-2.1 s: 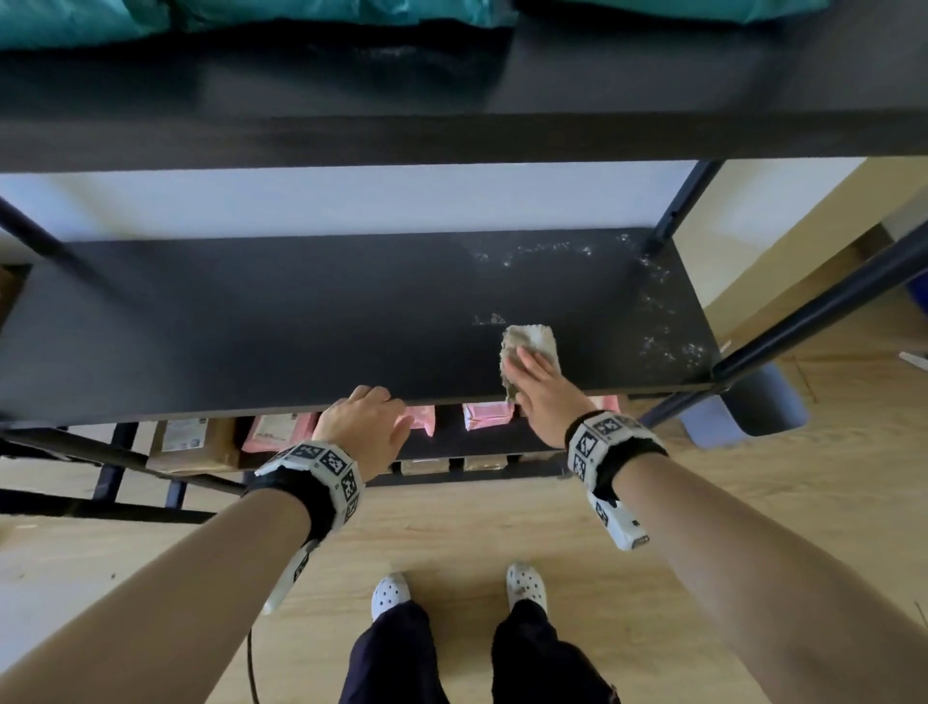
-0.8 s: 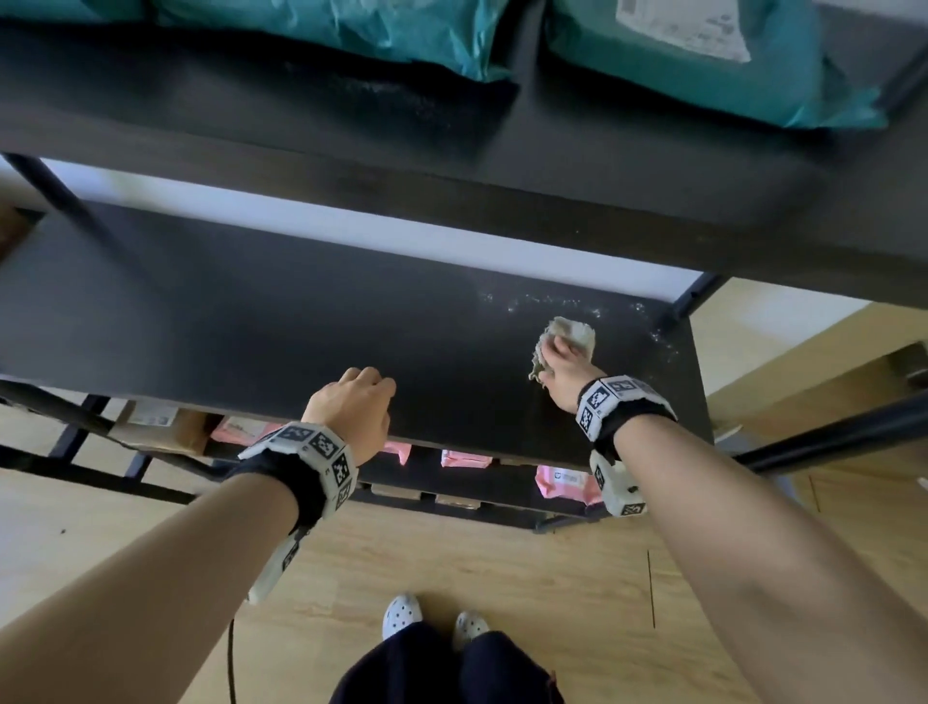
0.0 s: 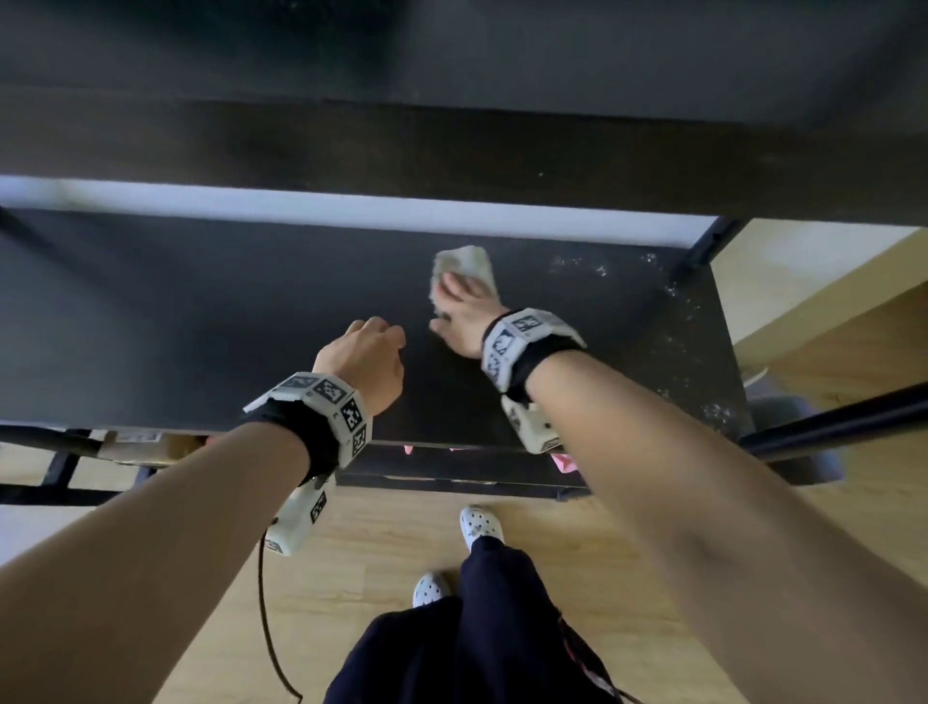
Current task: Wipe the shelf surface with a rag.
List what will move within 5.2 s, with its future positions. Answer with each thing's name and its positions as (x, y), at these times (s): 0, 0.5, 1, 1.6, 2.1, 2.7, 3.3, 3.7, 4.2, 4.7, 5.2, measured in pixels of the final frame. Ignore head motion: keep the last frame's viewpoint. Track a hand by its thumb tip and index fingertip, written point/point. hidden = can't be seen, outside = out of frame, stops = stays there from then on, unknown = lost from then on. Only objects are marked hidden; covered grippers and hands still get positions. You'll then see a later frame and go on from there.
gray-beige cleaning rag: (463, 274) (503, 245) (561, 243) (639, 271) (671, 262) (691, 289) (648, 323) (705, 369) (709, 387) (718, 411) (718, 419)
left hand: (396, 350)/(403, 337) (378, 333)/(385, 323) (405, 329)/(411, 321) (478, 352)/(482, 345) (531, 341)/(530, 337) (526, 342)/(526, 340) (548, 371)/(547, 369) (539, 387)/(540, 382) (546, 401)/(548, 394) (567, 414)/(572, 408) (554, 433)/(561, 422)
right hand: (437, 316)/(444, 275) (455, 281)/(476, 244) (527, 279)/(537, 249) (601, 303)/(608, 270) (628, 288)/(637, 255) (648, 311)/(661, 286) (605, 355)/(618, 315) (634, 387)/(673, 351) (643, 397)/(688, 370) (638, 421)/(703, 393) (652, 440)/(697, 405)

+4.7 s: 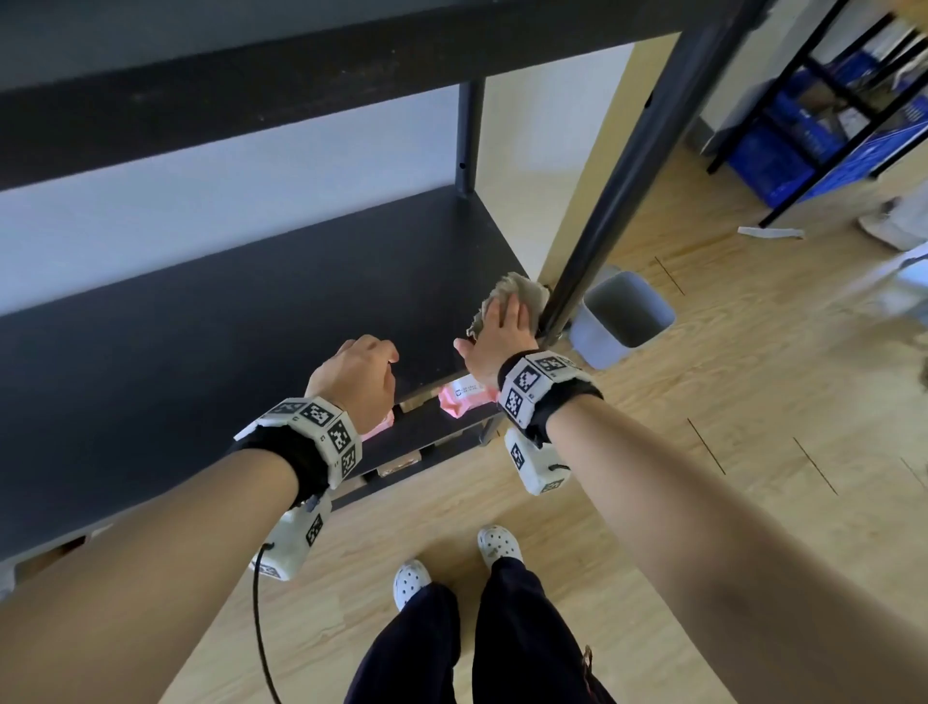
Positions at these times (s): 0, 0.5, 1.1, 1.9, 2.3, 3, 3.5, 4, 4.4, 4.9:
gray-beige cleaning rag: (512, 305) (513, 311) (472, 332) (439, 271) (426, 264) (484, 217) (471, 211) (436, 195) (301, 261) (348, 288)
left hand: (386, 361)/(395, 354) (382, 382)/(390, 371) (359, 402)/(371, 385) (341, 345)/(355, 338) (346, 333)/(359, 331) (341, 302)/(352, 301) (348, 302)/(347, 304) (312, 311)/(314, 309) (265, 333)/(263, 343) (265, 362)/(264, 368)
right hand: (456, 341)/(499, 296) (470, 351)/(498, 308) (456, 382)/(448, 335) (438, 314)/(416, 271) (421, 300)/(403, 274) (458, 244)/(466, 218) (443, 242)/(448, 211) (428, 225)/(423, 200) (311, 303)/(283, 280) (342, 336)/(323, 306)

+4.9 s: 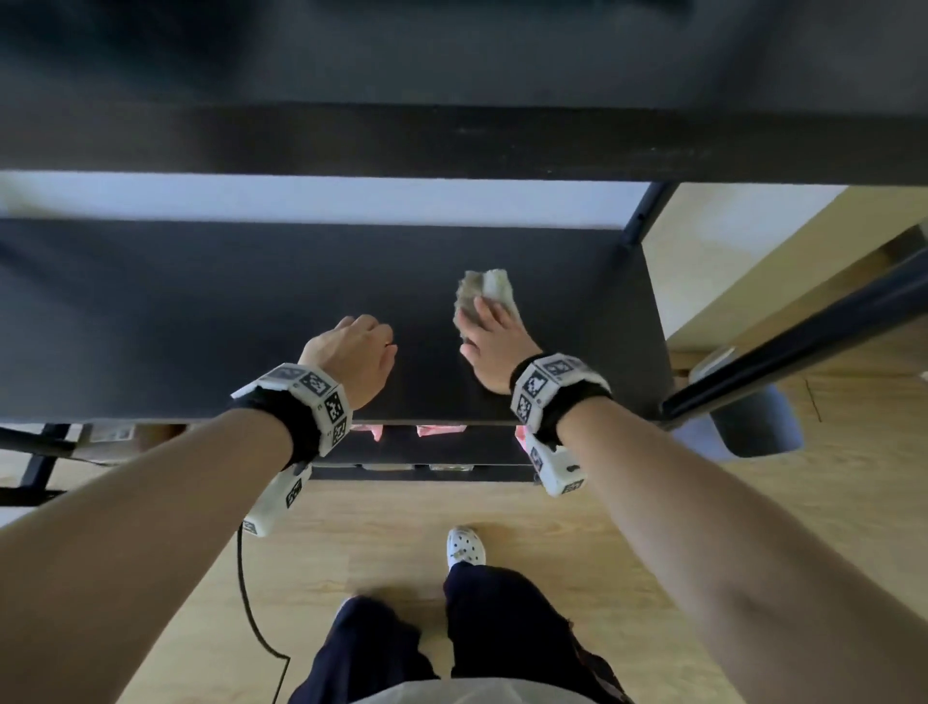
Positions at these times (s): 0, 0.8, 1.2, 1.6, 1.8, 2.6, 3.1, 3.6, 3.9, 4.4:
gray-beige cleaning rag: (486, 299) (418, 368) (545, 392) (561, 372) (388, 374) (352, 301) (150, 369) (47, 387) (155, 314) outside
left hand: (392, 341)/(387, 345) (307, 420)/(314, 417) (356, 421)/(360, 416) (379, 384)/(380, 380) (335, 377)/(335, 377) (179, 421)/(186, 414) (49, 441)/(63, 439) outside outside outside
right hand: (463, 341)/(456, 307) (415, 413)/(404, 366) (514, 415)/(522, 393) (528, 411)/(519, 354) (383, 423)/(355, 356) (358, 336)/(343, 290) (186, 401)/(147, 348) (60, 430)/(25, 374) (163, 351)/(151, 299) outside

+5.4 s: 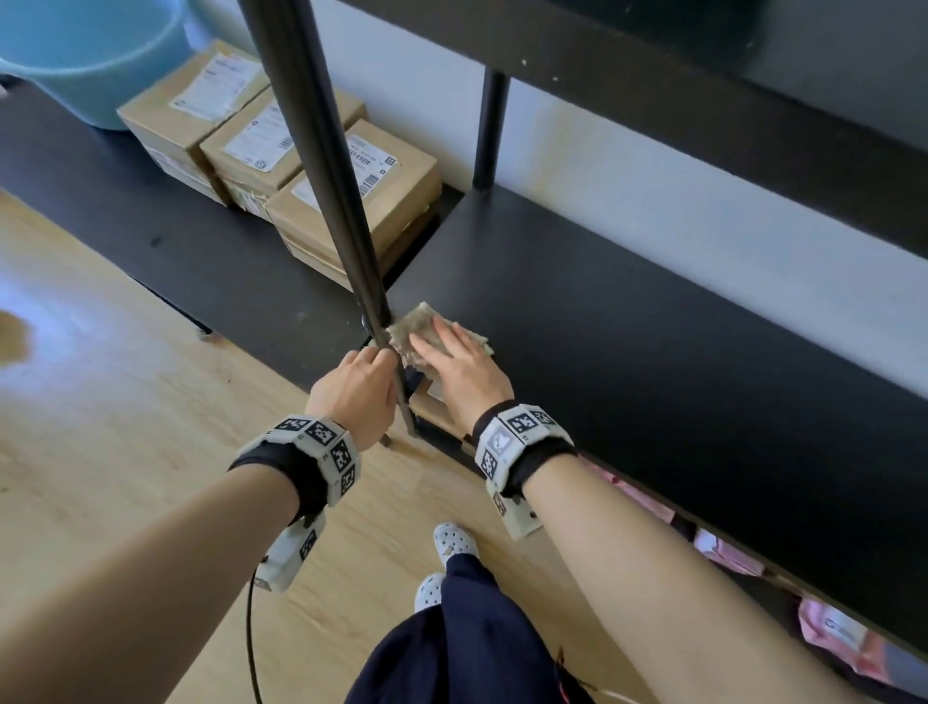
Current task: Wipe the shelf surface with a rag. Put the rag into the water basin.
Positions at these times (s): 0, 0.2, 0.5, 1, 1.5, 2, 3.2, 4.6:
gray-beige cleaning rag: (431, 337) (517, 303) (510, 354) (433, 326) (425, 311) (494, 325) (153, 315) (76, 53)
left hand: (390, 376)/(391, 368) (386, 374)/(387, 364) (403, 357)/(404, 354) (385, 348)/(389, 343) (343, 342)/(353, 340) (344, 342)/(357, 340) (61, 304)/(101, 294) outside
right hand: (456, 375)/(416, 324) (526, 343)/(508, 288) (494, 398)/(500, 337) (446, 362)/(450, 319) (400, 332)/(422, 296) (475, 347)/(489, 325) (72, 324)/(74, 309) (58, 5)/(49, 3)

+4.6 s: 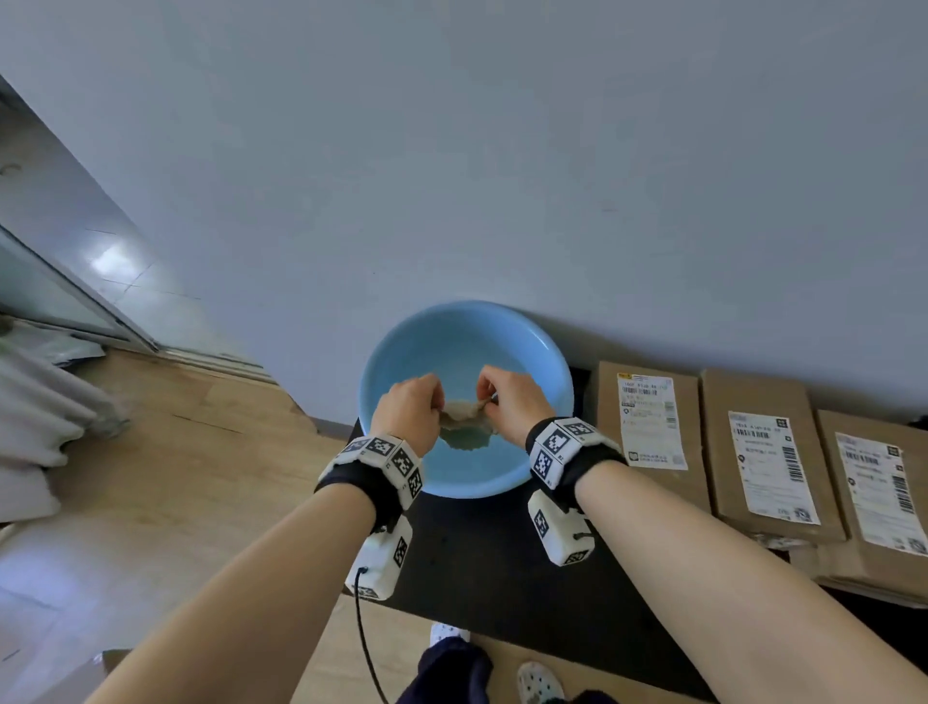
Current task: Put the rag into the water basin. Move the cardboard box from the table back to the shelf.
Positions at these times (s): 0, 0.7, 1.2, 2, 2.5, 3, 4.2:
brown cardboard box with white label: (879, 502) (879, 502) (879, 502) (879, 502) (906, 553) outside outside
left hand: (423, 409)/(440, 405) (452, 411)/(465, 394) (703, 521)/(684, 505) (881, 576)/(835, 551) (899, 621)/(867, 577) outside outside
right hand: (496, 403)/(481, 403) (513, 424)/(510, 401) (781, 560)/(761, 506) outside outside outside outside

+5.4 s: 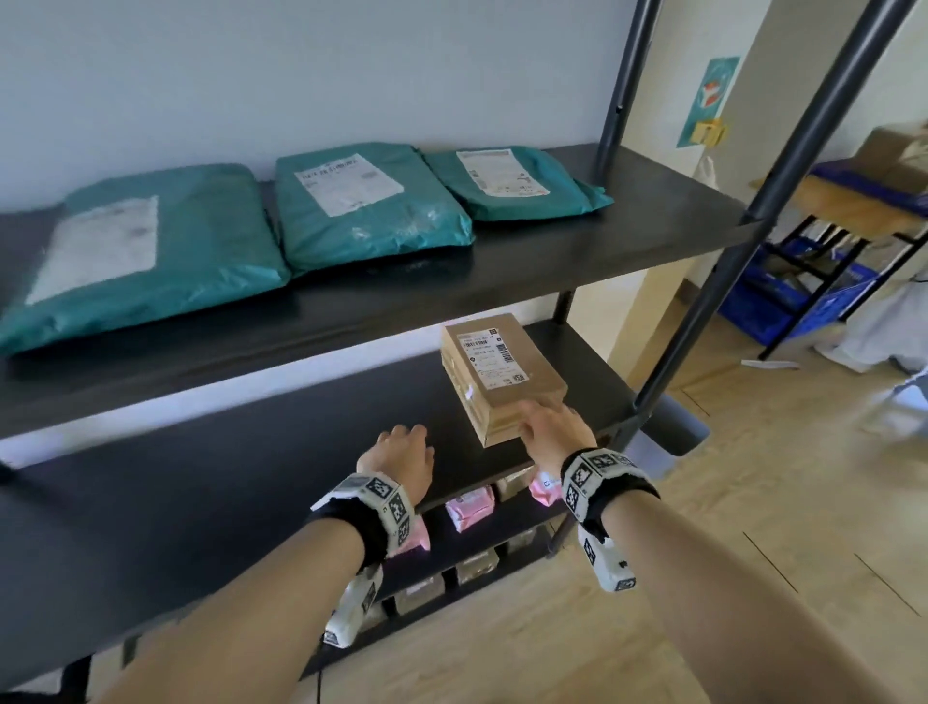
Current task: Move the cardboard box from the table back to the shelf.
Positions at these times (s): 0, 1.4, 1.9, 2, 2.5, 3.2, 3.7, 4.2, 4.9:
taped brown cardboard box with white label: outside outside outside outside outside outside (244, 650) (365, 427) (371, 412)
left hand: (431, 442)/(424, 432) outside outside outside outside outside outside (329, 478)/(316, 438) (304, 495)/(296, 466)
right hand: (519, 422)/(514, 410) outside outside outside outside outside outside/(289, 681) (405, 444)/(409, 415) (408, 434)/(413, 413)

